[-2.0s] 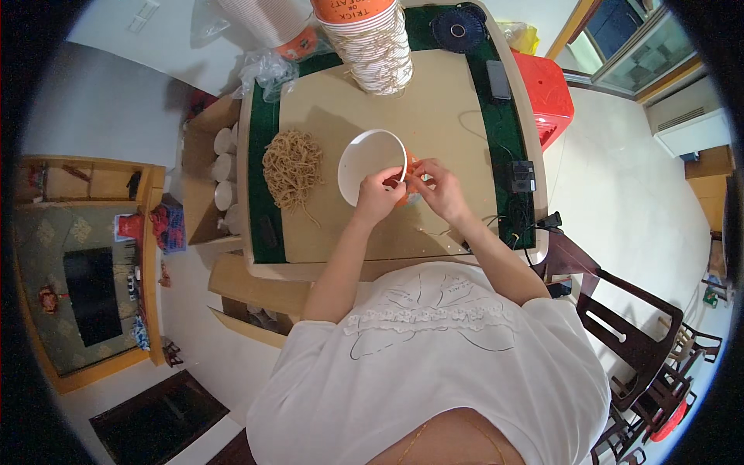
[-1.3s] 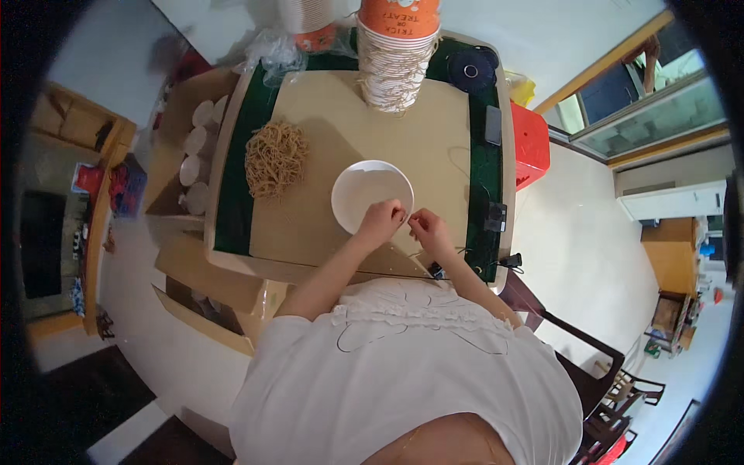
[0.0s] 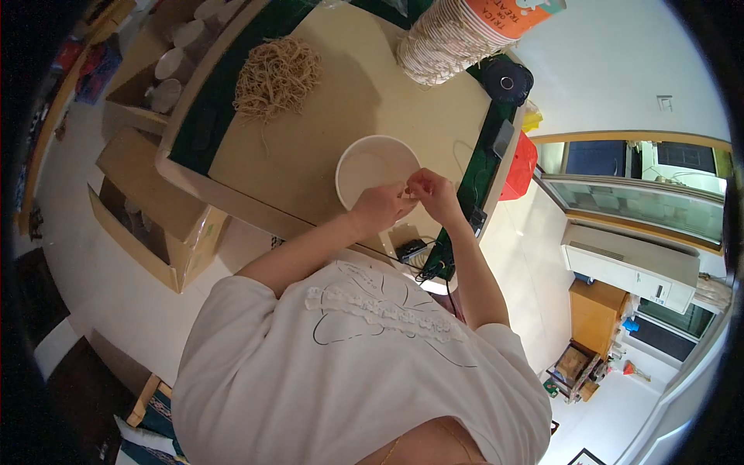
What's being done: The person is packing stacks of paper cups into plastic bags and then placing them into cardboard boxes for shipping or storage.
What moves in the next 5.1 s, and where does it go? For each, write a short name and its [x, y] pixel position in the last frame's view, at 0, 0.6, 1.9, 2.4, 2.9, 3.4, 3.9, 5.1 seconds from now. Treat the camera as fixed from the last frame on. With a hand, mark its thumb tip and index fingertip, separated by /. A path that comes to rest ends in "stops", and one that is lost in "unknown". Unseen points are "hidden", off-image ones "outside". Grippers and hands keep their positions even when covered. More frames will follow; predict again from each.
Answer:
left hand: [408, 208]/[404, 204] [403, 191]/[403, 200] [401, 196]/[402, 202] [401, 196]/[402, 199] [402, 195]/[401, 197] [403, 201]/[402, 196] [398, 191]/[397, 191] [394, 183]/[392, 187]
right hand: [413, 186]/[413, 184] [411, 201]/[414, 195] stops

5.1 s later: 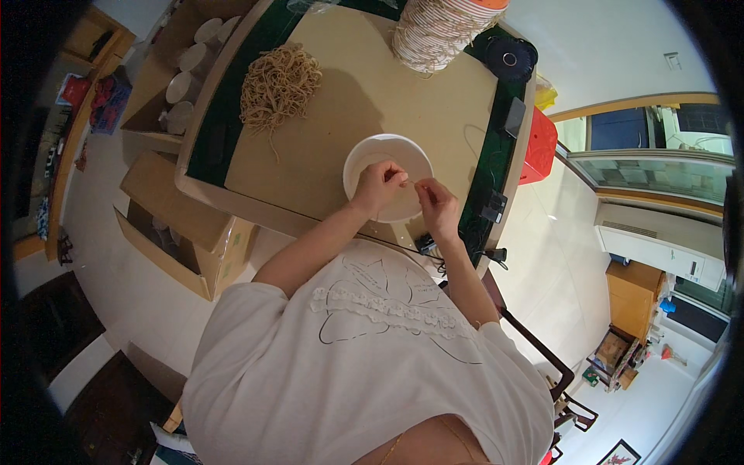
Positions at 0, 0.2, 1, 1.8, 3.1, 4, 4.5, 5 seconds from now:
orange paper bucket with white inside: [387, 177] [386, 177] [388, 175] [403, 197] [395, 152] [394, 166] stops
twine handle string: [410, 183] [411, 182] [434, 206] [413, 156] [371, 192] [449, 187] [438, 194] [433, 186]
left hand: [403, 174]/[401, 178] [403, 175]/[402, 177] [433, 213]/[430, 216] [397, 159]/[394, 175] [363, 202]/[365, 205] [381, 208]/[381, 204] [426, 179]/[424, 171] [428, 180]/[424, 175]
right hand: [419, 189]/[421, 187] [420, 189]/[421, 187] [427, 202]/[428, 197] [427, 165]/[427, 156] [444, 187]/[447, 182] [467, 163]/[467, 160] [444, 182]/[444, 179] [437, 184]/[438, 178]

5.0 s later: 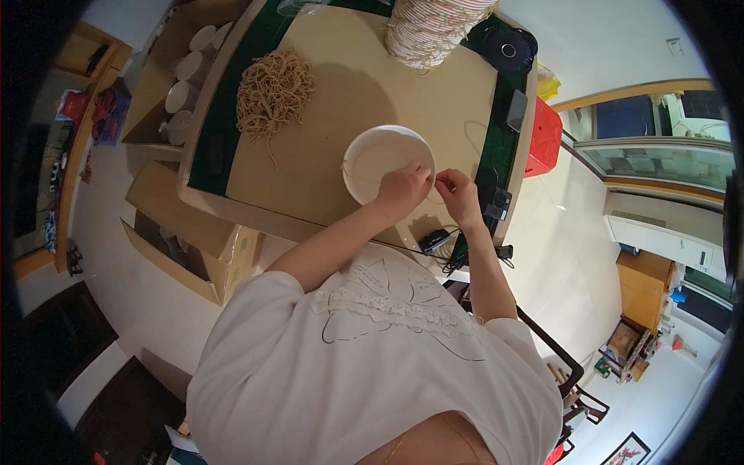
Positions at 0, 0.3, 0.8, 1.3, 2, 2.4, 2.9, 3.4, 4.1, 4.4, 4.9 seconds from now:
twine handle string: [434, 186] [358, 181] [357, 183] [406, 181] [380, 156] [408, 182] [412, 176] [416, 175] [409, 171] stops
left hand: [428, 181]/[424, 175] [417, 172]/[412, 168] [417, 174]/[413, 170] [397, 188]/[394, 184] [423, 193]/[419, 162] [418, 193]/[414, 183] [417, 194]/[417, 192] [419, 181]/[415, 180] [408, 175]/[409, 176] [406, 169]/[408, 169] [403, 167]/[402, 166]
right hand: [438, 184]/[439, 178] [438, 185]/[439, 172] [437, 184]/[438, 173] [424, 174]/[423, 170] [420, 179]/[420, 177] [422, 174]/[422, 174] [422, 175]/[421, 173] [423, 180]/[424, 176] [416, 181]/[417, 172] stops

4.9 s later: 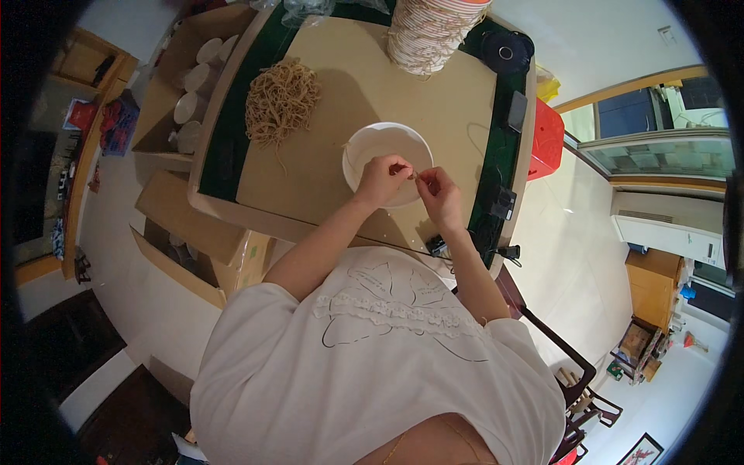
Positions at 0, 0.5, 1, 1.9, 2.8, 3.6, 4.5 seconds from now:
orange paper bucket with white inside: [387, 164] [386, 179] [385, 184] [380, 215] hidden outside [491, 26]
twine handle string: [414, 176] [413, 170] [423, 171] [430, 189] hidden hidden hidden
stack of paper buckets with twine handles: [430, 33] [430, 33] [430, 33] [430, 33] [430, 33] [439, 5] [450, 68]
left hand: [408, 169]/[408, 168] [406, 161]/[404, 161] [416, 167]/[413, 163] [409, 195]/[412, 189] unknown
right hand: [420, 182]/[422, 179] [420, 179]/[421, 179] [426, 178]/[427, 172] [441, 180]/[439, 176] unknown

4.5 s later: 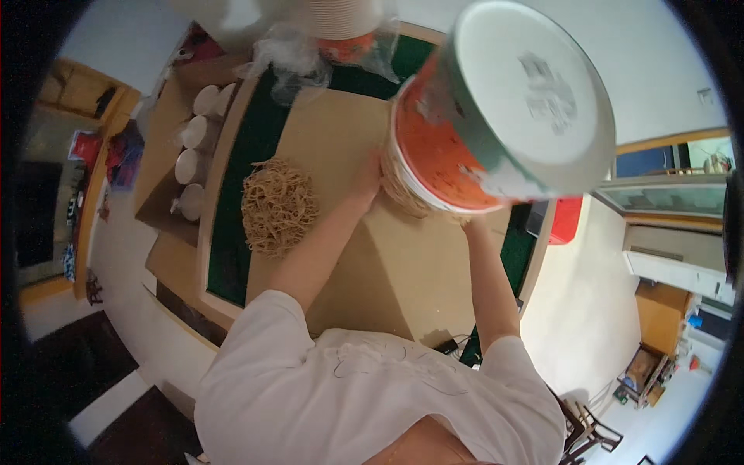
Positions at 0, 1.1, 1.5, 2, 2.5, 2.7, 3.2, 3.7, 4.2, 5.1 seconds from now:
orange paper bucket with white inside: [500, 116] [469, 129] stops
stack of paper buckets with twine handles: [448, 157] [427, 194] stops
clear plastic bag: [288, 63] [265, 129] [289, 225] [339, 263] [302, 242] hidden [491, 3] [443, 54] [414, 75] [489, 86]
left hand: [367, 155]/[377, 155] [256, 92]/[251, 74] [176, 270]/[172, 225] [286, 289]/[285, 262] [149, 215]/[176, 187] unknown
right hand: [459, 180]/[457, 171] [394, 261]/[397, 242] [385, 213]/[408, 154] [410, 243]/[398, 231] [453, 210]/[435, 223] unknown

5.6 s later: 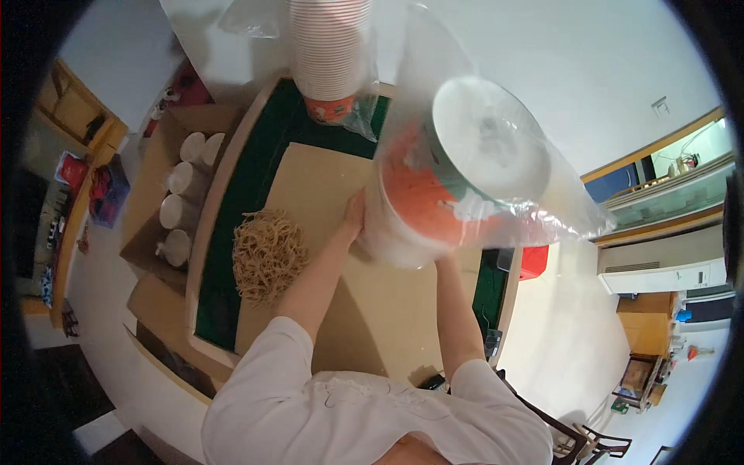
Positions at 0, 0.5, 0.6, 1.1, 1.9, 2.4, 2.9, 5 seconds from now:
orange paper bucket with white inside: [465, 163] [465, 136] [461, 109] [381, 110] [364, 149] [370, 137] [368, 153] hidden
stack of paper buckets with twine handles: [432, 198] [434, 192] [434, 182] [382, 198] [362, 235] [366, 224] [365, 246] [387, 443]
clear plastic bag: [465, 169] [467, 157] [460, 156] [390, 186] [367, 230] [368, 251] [368, 267] [556, 369]
left hand: [347, 189]/[359, 190] [352, 206]/[363, 205] [352, 212]/[368, 213] [341, 238]/[361, 243] [321, 327]/[310, 308] [307, 341]/[293, 315] [337, 331]/[341, 324] unknown
right hand: [437, 201]/[423, 194] [429, 224]/[415, 219] [433, 235]/[419, 230] [423, 250]/[402, 244] [395, 317]/[411, 301] [410, 348]/[421, 329] [405, 336]/[401, 337] unknown

